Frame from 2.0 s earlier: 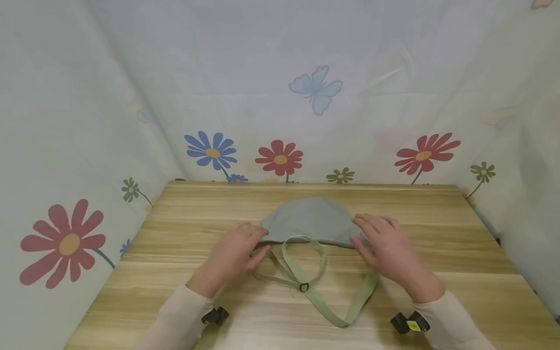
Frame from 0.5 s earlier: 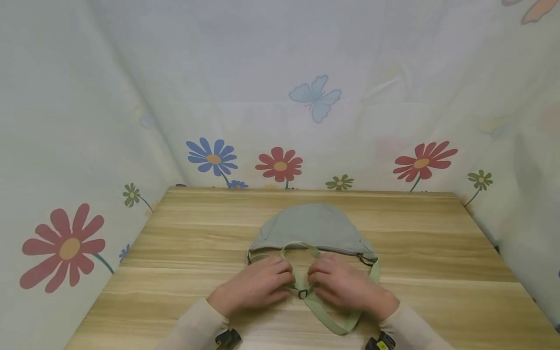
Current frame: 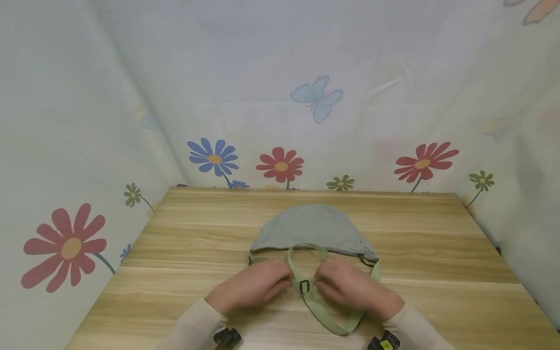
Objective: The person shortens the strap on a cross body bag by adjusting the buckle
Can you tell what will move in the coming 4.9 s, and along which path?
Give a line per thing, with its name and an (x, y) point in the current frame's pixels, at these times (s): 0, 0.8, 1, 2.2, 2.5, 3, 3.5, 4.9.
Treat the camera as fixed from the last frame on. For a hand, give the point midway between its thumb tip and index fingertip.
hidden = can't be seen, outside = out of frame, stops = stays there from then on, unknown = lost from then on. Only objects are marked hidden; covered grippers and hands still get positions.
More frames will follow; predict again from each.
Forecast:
left hand: (287, 279) (294, 263) (296, 263) (299, 258) (297, 256) (293, 256) (295, 257) (291, 254)
right hand: (310, 280) (309, 264) (309, 263) (301, 259) (305, 256) (311, 255) (307, 256) (312, 254)

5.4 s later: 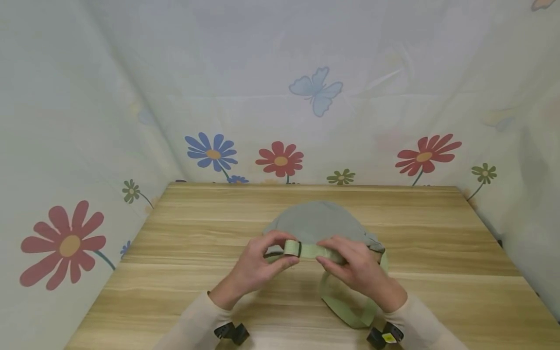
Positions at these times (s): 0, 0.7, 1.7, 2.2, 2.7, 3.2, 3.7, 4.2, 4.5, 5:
right hand: (311, 251) (306, 251) (302, 253) (306, 251) (302, 253) (306, 251) (301, 251) (301, 252) (306, 251) (300, 252)

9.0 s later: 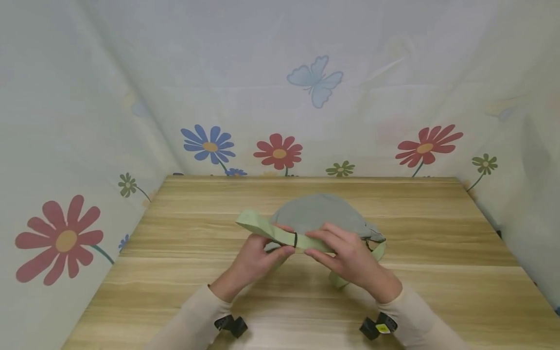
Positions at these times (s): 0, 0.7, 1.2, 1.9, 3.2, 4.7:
left hand: (289, 240) (294, 247) (294, 250) (287, 247) (250, 246) (244, 239)
right hand: (299, 243) (295, 243) (295, 249) (300, 248) (316, 237) (320, 229)

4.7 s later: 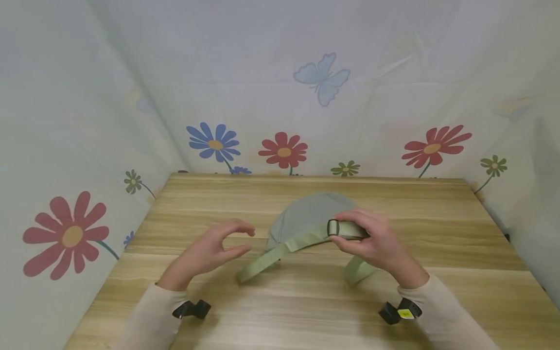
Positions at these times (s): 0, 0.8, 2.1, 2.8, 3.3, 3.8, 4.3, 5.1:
left hand: (249, 238) (301, 234) (299, 233) (295, 234) (303, 240) (298, 238) (296, 238) (306, 240)
right hand: (326, 230) (317, 229) (314, 233) (316, 235) (309, 240) (324, 238) (320, 237) (310, 240)

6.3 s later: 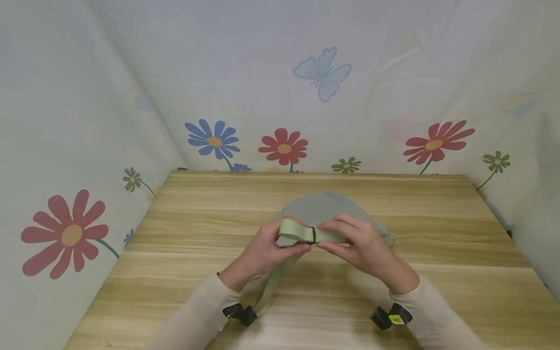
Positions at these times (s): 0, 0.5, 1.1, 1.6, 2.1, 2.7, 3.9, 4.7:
left hand: (303, 239) (307, 244) (298, 245) (277, 248) (246, 253) (311, 244) (309, 240) (305, 234)
right hand: (311, 237) (310, 238) (314, 240) (326, 237) (326, 238) (315, 236) (322, 239) (322, 238)

